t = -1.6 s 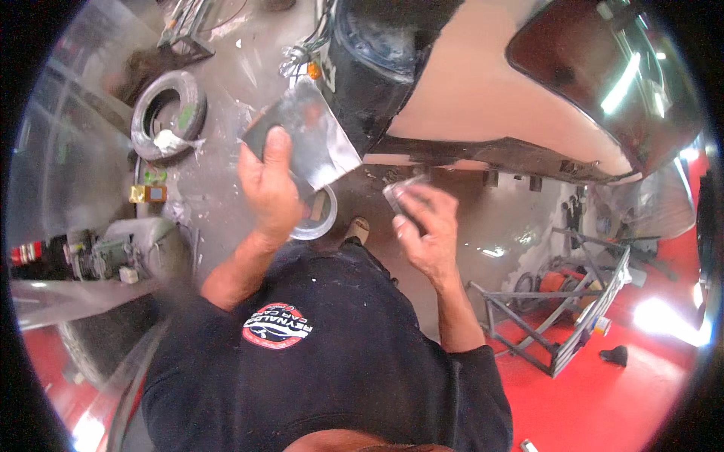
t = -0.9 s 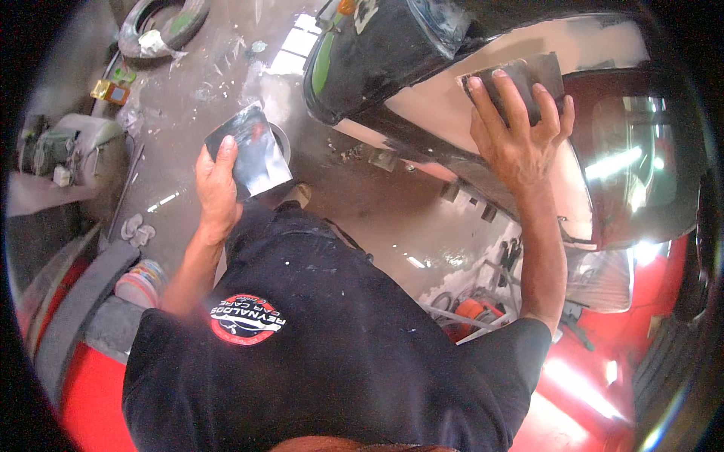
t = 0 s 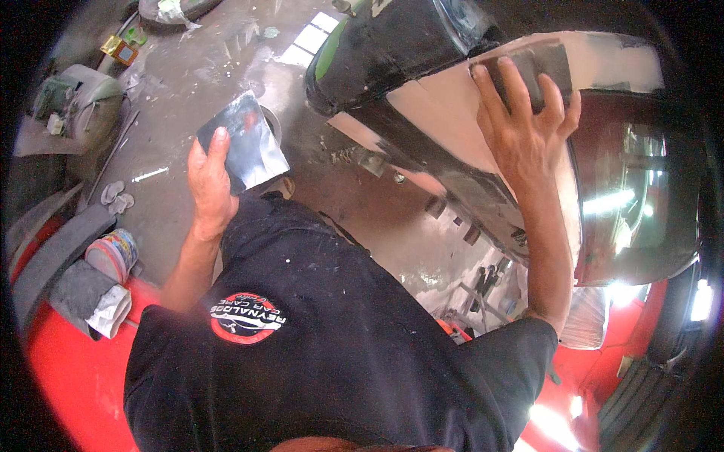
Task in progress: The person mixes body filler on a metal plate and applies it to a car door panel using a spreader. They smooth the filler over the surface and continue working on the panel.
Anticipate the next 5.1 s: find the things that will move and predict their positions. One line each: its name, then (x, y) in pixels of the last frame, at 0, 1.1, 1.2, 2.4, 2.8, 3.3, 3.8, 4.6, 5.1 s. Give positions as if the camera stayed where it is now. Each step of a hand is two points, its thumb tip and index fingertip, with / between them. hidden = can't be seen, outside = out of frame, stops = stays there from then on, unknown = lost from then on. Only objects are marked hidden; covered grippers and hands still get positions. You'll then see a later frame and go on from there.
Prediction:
metal mixing plate with black grip: (243, 144) (252, 151) (253, 152) (243, 72) (236, 65) (261, 42) (299, 67) (236, 62) (241, 71)
metal filler spreader with black grip: (521, 79) (518, 95) (518, 98) (604, 133) (659, 89) (591, 90) (366, 129) (395, 145) (398, 122)
left hand: (222, 129)/(232, 115) (229, 136)/(238, 122) (229, 137)/(238, 124) (239, 39)/(258, 36) (234, 32)/(255, 31) (258, 8)/(280, 8) (310, 31)/(333, 39) (231, 27)/(251, 31) (237, 36)/(261, 40)
right hand: (493, 105)/(480, 76) (488, 119)/(475, 89) (489, 124)/(478, 94) (587, 126)/(617, 123) (654, 91)/(668, 88) (559, 68)/(586, 58) (304, 171)/(322, 125) (400, 143)/(406, 140) (403, 119)/(411, 117)

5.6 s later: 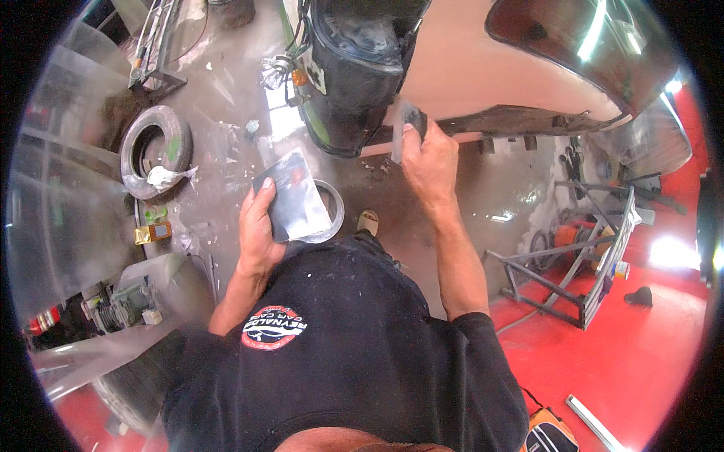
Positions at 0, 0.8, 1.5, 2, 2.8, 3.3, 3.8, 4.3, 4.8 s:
metal mixing plate with black grip: (291, 198) (288, 198) (331, 181) (361, 166) (367, 176) (359, 160) (356, 165) (395, 180) (385, 171)
metal filler spreader with black grip: (408, 130) (447, 47) (400, 179) (403, 193) (439, 190) (405, 194) (449, 183) (424, 204) (427, 205)
left hand: (268, 181)/(282, 170) (265, 182)/(281, 168) (313, 159)/(323, 150) (346, 156)/(346, 136) (360, 164)/(365, 146) (344, 147)/(351, 145) (349, 171)/(346, 141) (391, 172)/(392, 156) (379, 162)/(382, 157)
right hand: (411, 124)/(415, 118) (453, 28)/(455, 28) (396, 211)/(379, 187) (399, 221)/(383, 201) (435, 214)/(426, 187) (405, 237)/(398, 210) (448, 211)/(453, 185) (416, 222)/(414, 200) (420, 240)/(421, 215)

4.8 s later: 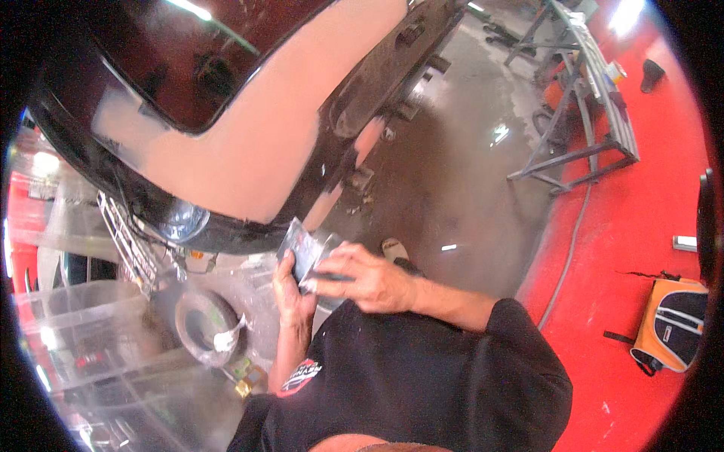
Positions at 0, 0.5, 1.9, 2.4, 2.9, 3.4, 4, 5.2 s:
metal mixing plate with black grip: (302, 251) (318, 237) (310, 330) (314, 328) (313, 319) (313, 319) (320, 317) (328, 271)
metal filler spreader with black grip: (325, 262) (374, 252) (372, 152) (370, 148) (382, 135) (384, 138) (385, 148) (363, 280)
left hand: (288, 252)/(293, 242) (299, 233)/(296, 225) (312, 327)/(307, 325) (316, 324)/(309, 324) (314, 316)/(309, 317) (314, 314)/(308, 314) (320, 312)/(314, 311) (317, 261)/(308, 260)
right hand: (351, 287)/(319, 279) (383, 265)/(363, 260) (375, 155)/(375, 137) (373, 155)/(368, 137) (384, 145)/(379, 126) (383, 148)/(379, 129) (382, 144)/(379, 133) (374, 286)/(360, 277)

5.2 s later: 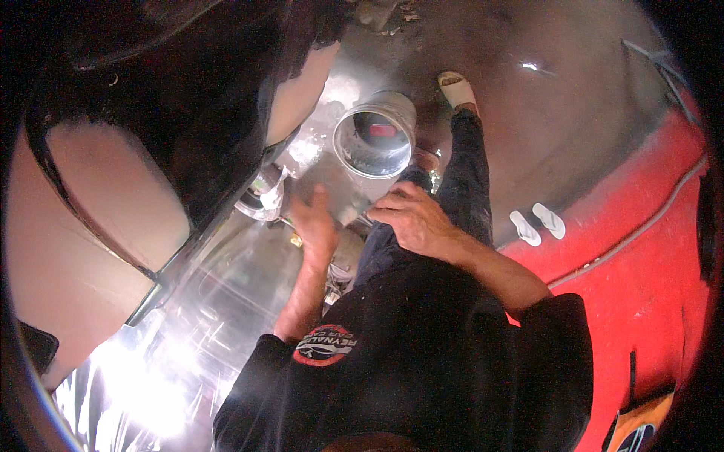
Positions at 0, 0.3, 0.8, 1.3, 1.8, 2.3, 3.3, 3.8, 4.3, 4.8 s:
metal mixing plate with black grip: (328, 192) (320, 208) (325, 233) (320, 221) (325, 215) (335, 213) hidden hidden hidden hidden
metal filler spreader with black grip: (379, 210) (378, 146) (339, 95) (319, 115) (330, 110) (342, 253) hidden hidden hidden hidden
left hand: (307, 185)/(298, 177) (310, 206)/(305, 199) (321, 229)/(316, 224) (320, 218)/(312, 213) (318, 214)/(315, 205) (315, 216)/(325, 198) unknown
right hand: (396, 219)/(374, 207) (375, 145)/(371, 127) (335, 98)/(336, 78) (320, 121)/(317, 99) (330, 118)/(322, 99) (365, 267)/(331, 271) unknown

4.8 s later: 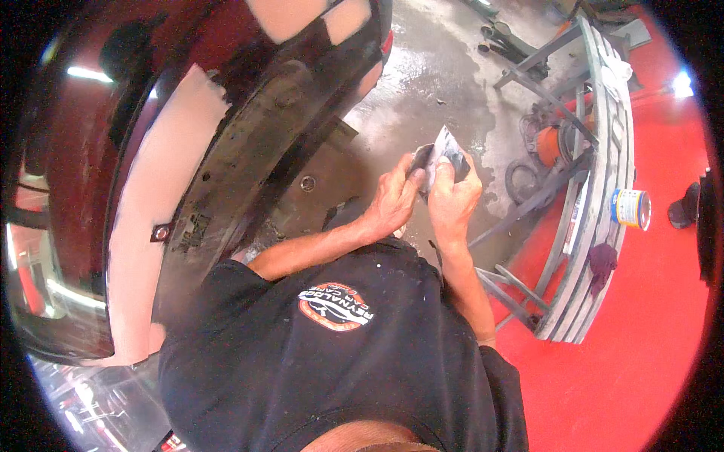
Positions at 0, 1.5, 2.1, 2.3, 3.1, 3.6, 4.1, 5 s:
metal mixing plate with black grip: (423, 167) outside outside outside outside outside outside outside
metal filler spreader with black grip: (448, 157) outside outside outside outside outside outside outside
left hand: (424, 170)/(425, 156) outside outside outside outside outside outside outside
right hand: (445, 161)/(447, 145) outside outside outside outside outside outside outside

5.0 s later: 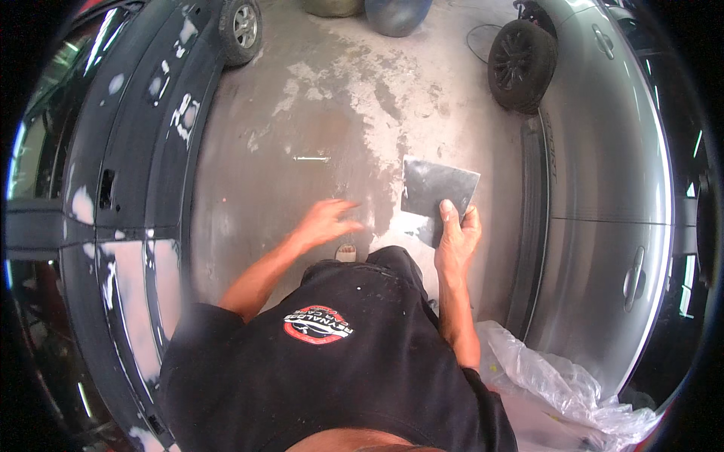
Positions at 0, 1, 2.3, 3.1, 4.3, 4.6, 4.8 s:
metal mixing plate with black grip: (440, 191) outside outside outside outside outside outside
metal filler spreader with black grip: (420, 227) (410, 1) outside outside outside outside outside
left hand: (358, 229)/(354, 201) outside/(420, 7) outside outside outside outside outside
right hand: (446, 202)/(449, 207) (412, 10)/outside outside outside outside outside outside

